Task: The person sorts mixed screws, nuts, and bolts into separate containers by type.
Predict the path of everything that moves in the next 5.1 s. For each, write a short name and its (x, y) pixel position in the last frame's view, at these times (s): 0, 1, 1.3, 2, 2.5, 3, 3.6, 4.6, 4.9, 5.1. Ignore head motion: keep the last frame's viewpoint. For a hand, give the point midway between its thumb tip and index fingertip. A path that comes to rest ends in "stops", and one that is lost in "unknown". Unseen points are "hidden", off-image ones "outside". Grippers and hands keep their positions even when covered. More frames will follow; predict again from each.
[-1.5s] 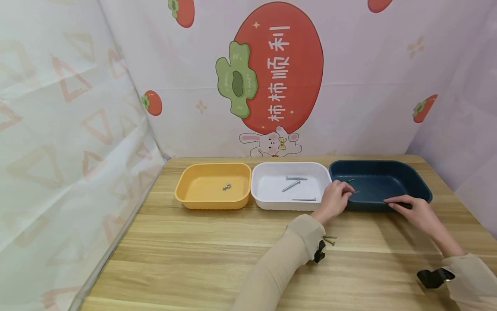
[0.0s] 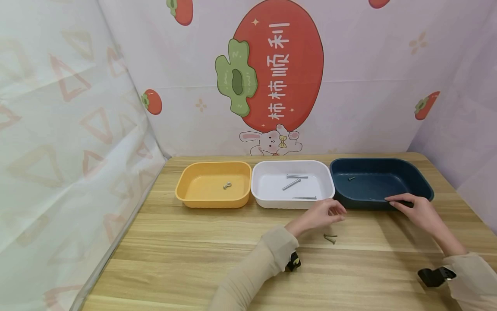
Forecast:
small brass screw: (331, 236) (331, 236) (331, 236) (331, 236) (332, 234) (332, 235) (332, 234) (346, 225) (355, 222) (358, 218)
left hand: (347, 218) (331, 232) (330, 234) (330, 236) (330, 235) (331, 234) (331, 232) (347, 226) (354, 223) (357, 219)

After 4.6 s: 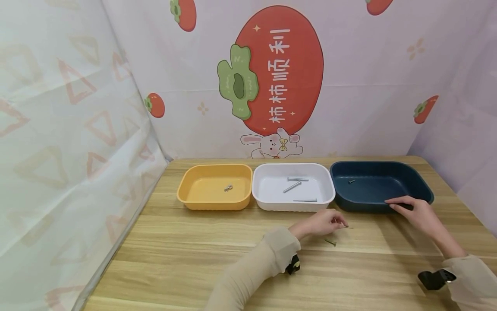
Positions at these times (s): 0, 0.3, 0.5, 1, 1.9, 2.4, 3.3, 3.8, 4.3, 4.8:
small brass screw: (346, 227) (355, 224) (358, 220) (364, 208) (358, 196) (360, 195) (368, 199) stops
left hand: (347, 228) (354, 225) (357, 221) (361, 210) (355, 198) (356, 197) (357, 208) (350, 217) (342, 227) (335, 235)

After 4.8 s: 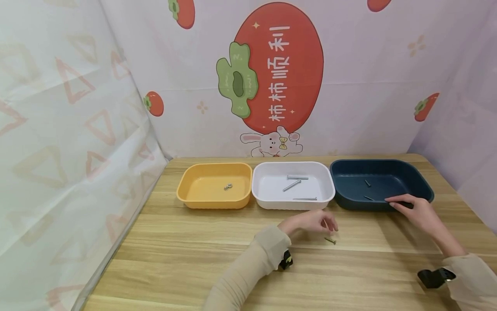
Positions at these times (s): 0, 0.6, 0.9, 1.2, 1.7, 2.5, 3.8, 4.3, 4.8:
small brass screw: (330, 240) (330, 240) (331, 241) (331, 240) (331, 241) (331, 241) (338, 228) (346, 219) (352, 209)
left hand: (335, 234) (332, 241) (331, 243) (331, 243) (332, 244) (332, 243) (339, 230) (346, 221) (353, 211)

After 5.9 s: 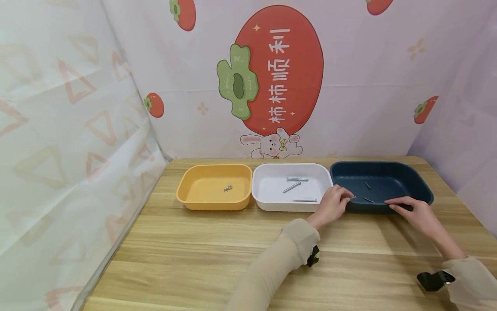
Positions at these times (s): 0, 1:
small brass screw: (353, 197) (342, 181)

